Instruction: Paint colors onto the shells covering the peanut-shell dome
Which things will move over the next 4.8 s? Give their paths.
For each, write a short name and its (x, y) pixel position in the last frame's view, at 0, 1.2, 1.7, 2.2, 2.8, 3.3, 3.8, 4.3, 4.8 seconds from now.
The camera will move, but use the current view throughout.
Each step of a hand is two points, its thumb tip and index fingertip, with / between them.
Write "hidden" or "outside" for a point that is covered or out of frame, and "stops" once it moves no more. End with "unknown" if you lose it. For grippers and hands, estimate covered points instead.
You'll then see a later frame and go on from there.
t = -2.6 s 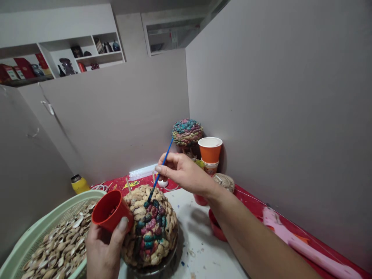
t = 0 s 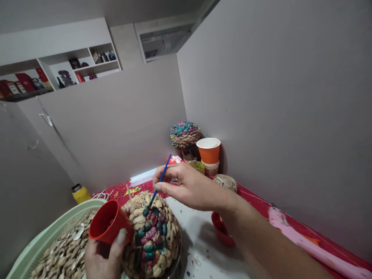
blue paintbrush: (160, 181) (166, 164) (148, 219) (153, 208) (162, 169) (153, 182) stops
right hand: (155, 185)/(157, 193) (155, 168)/(161, 172) (128, 231)/(137, 240) (132, 215)/(137, 228) (152, 170)/(156, 179) (146, 183)/(153, 194) (146, 186)/(155, 198) (147, 187)/(157, 200) (147, 186)/(158, 197)

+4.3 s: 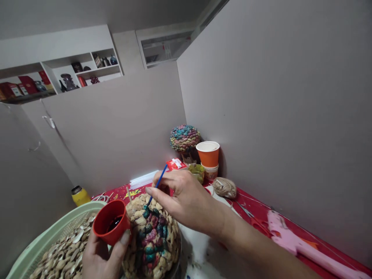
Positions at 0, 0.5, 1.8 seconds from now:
right hand: (149, 188)/(159, 201) (149, 187)/(160, 198) (152, 189)/(167, 199)

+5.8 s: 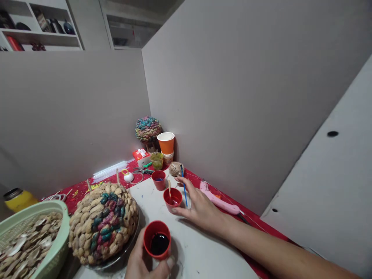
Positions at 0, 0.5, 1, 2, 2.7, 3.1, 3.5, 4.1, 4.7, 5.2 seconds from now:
blue paintbrush: (184, 188) (187, 189) (217, 177) (203, 194) (191, 228) (167, 215) (90, 192) (99, 211) (92, 241) (94, 212)
red cup of dark paint: (158, 241) (157, 215) (166, 194) (170, 190) (162, 199) stops
red cup of pink paint with wooden stirrer: (173, 200) (178, 196) (201, 187) (188, 205) (170, 243) (70, 250) (62, 242) (75, 261) (83, 266) (77, 255)
left hand: (169, 253)/(155, 228) (168, 219)/(159, 207) (174, 195)/(168, 191) (179, 197)/(169, 187) (182, 267)/(165, 213) (88, 256)/(73, 228) (84, 238)/(68, 216) (87, 260)/(59, 236) outside/(70, 242) (95, 255)/(71, 232)
right hand: (174, 208)/(176, 180) (176, 203)/(177, 179) (199, 191)/(204, 168) (189, 214)/(188, 181) (178, 267)/(163, 213) (158, 215)/(130, 193) (79, 192)/(84, 198) (83, 219)/(86, 229) (68, 258)/(69, 274) (77, 223)/(75, 234)

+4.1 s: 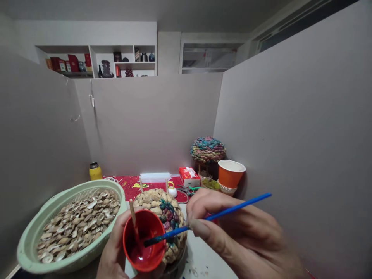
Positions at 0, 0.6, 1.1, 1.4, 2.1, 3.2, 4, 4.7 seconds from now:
blue paintbrush: (208, 219) (185, 240) (193, 215) (195, 178) (181, 179) (183, 179) (182, 179) (180, 180)
red cup of pink paint with wooden stirrer: (144, 242) (151, 252) (146, 239) (132, 218) (124, 209) stops
left hand: (155, 250)/(134, 212) (155, 274)/(140, 223) (162, 250)/(140, 214) (147, 224)/(133, 207) (138, 212)/(125, 200) (136, 212)/(126, 203) stops
right hand: (192, 217)/(192, 228) (166, 241)/(165, 256) (176, 215)/(175, 224) (193, 169)/(192, 176) (177, 173)/(180, 179) (179, 172)/(183, 179) (177, 172)/(182, 180) (175, 170)/(181, 181)

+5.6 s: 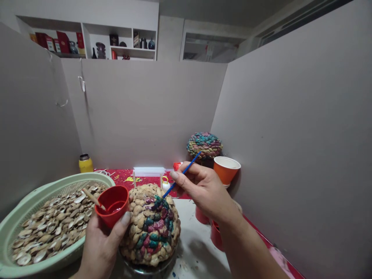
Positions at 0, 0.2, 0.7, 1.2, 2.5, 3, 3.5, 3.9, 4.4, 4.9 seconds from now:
blue paintbrush: (180, 177) (179, 179) (182, 177) (187, 181) (241, 216) (194, 263) (203, 178) (179, 180) stops
red cup of pink paint with wooden stirrer: (113, 207) (113, 208) (113, 207) (113, 208) hidden hidden (123, 224) (113, 209) stops
right hand: (169, 172)/(177, 182) (172, 169)/(176, 181) (174, 171)/(180, 180) (176, 179)/(179, 187) (226, 222)/(233, 226) (175, 270)/(175, 275) (198, 169)/(204, 175) (172, 177)/(177, 181) (174, 179)/(180, 187) (172, 181)/(177, 188)

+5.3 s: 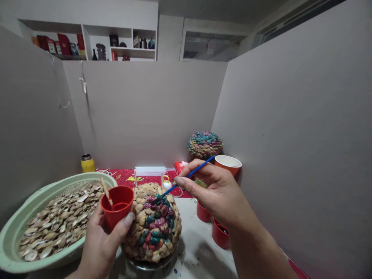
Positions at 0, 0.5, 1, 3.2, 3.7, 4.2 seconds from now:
blue paintbrush: (183, 180) (184, 180) (182, 182) (208, 175) (234, 161) (210, 205)
red cup of pink paint with wooden stirrer: (118, 207) (118, 207) (118, 207) hidden hidden outside
right hand: (177, 177)/(181, 183) (172, 181)/(176, 187) (173, 181)/(177, 187) (195, 171)/(202, 179) (223, 150)/(228, 163) (204, 207)/(205, 204)

